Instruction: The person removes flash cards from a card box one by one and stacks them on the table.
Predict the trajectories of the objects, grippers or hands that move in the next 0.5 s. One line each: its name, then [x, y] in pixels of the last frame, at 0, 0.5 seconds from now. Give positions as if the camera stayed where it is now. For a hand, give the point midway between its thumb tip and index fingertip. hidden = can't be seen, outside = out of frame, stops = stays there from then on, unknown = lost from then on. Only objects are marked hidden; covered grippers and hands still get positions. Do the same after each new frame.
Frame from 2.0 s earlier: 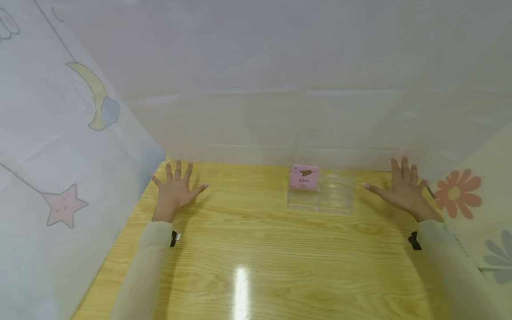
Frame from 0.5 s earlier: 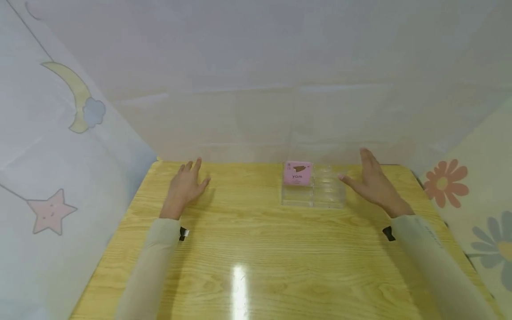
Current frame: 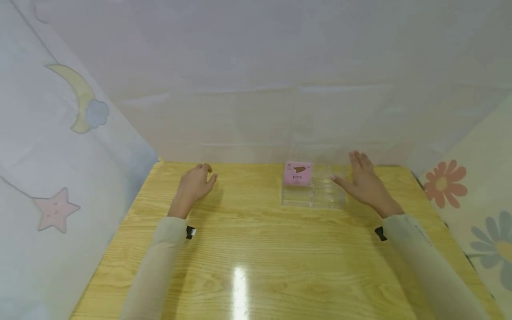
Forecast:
left hand: [219, 174] [231, 170]

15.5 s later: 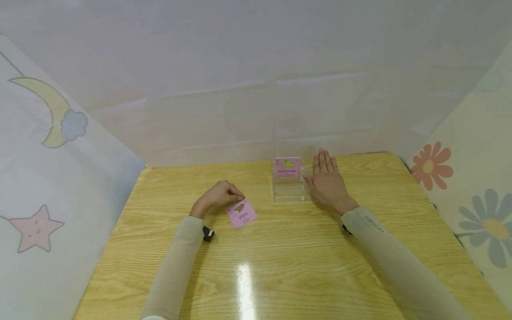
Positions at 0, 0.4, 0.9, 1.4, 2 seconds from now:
left hand: [247, 201] [248, 198] [250, 191] [255, 182] [262, 176]

